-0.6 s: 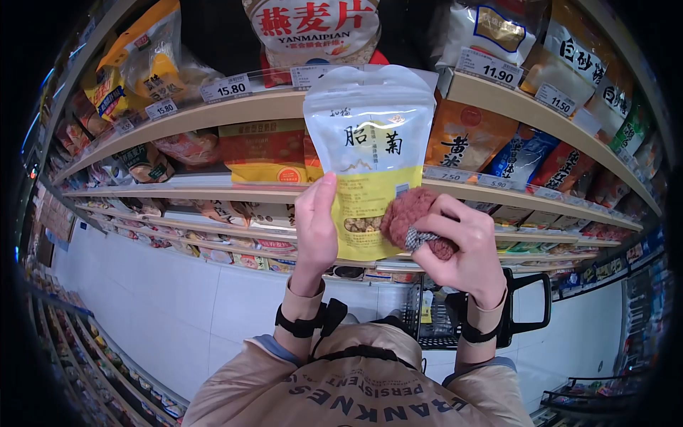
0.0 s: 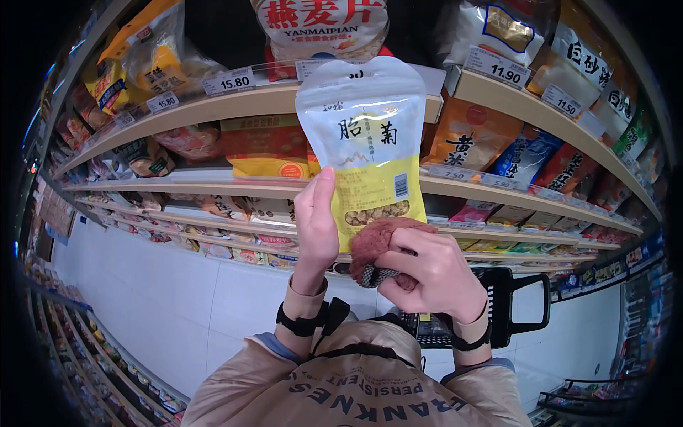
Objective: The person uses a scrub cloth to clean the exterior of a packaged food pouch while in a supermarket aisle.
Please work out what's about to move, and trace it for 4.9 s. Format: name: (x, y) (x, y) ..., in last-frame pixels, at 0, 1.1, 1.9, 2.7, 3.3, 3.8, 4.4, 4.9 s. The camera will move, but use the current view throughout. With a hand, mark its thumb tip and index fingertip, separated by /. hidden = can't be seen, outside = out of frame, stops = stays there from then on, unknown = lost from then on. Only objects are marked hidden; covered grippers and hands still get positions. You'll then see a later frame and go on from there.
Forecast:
white and yellow tea pouch: (365, 158) (373, 161) (393, 165) (405, 168) (388, 176) (395, 179) (386, 174) (383, 172)
reddish-brown scrub cloth: (386, 252) (400, 198) (455, 194) (448, 183) (427, 176) (418, 183) (388, 200) (423, 202)
left hand: (323, 171)/(354, 175) (333, 176)/(358, 176) (340, 177)/(371, 186) (417, 223)/(382, 152) (329, 176)/(391, 160) (344, 182)/(400, 171) (331, 179)/(394, 173) (323, 172)/(383, 156)
right hand: (392, 277)/(389, 268) (399, 228)/(397, 205) (446, 181)/(439, 171) (399, 216)/(448, 192) (415, 205)/(425, 185) (411, 216)/(416, 189) (382, 233)/(381, 211) (423, 225)/(422, 207)

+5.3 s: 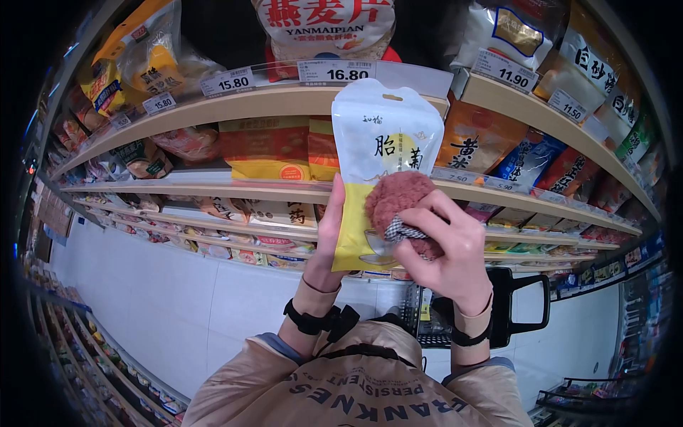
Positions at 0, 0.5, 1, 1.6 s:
white and yellow tea pouch: (382, 176) (392, 180) (399, 183) (402, 196)
reddish-brown scrub cloth: (403, 210) (412, 189) (417, 187) (447, 156)
left hand: (324, 178)/(387, 163) (331, 185)/(388, 170) (334, 192)/(390, 178) (367, 208)/(406, 197)
right hand: (405, 239)/(403, 218) (409, 222)/(412, 198) (414, 221)/(417, 197) (444, 182)/(451, 161)

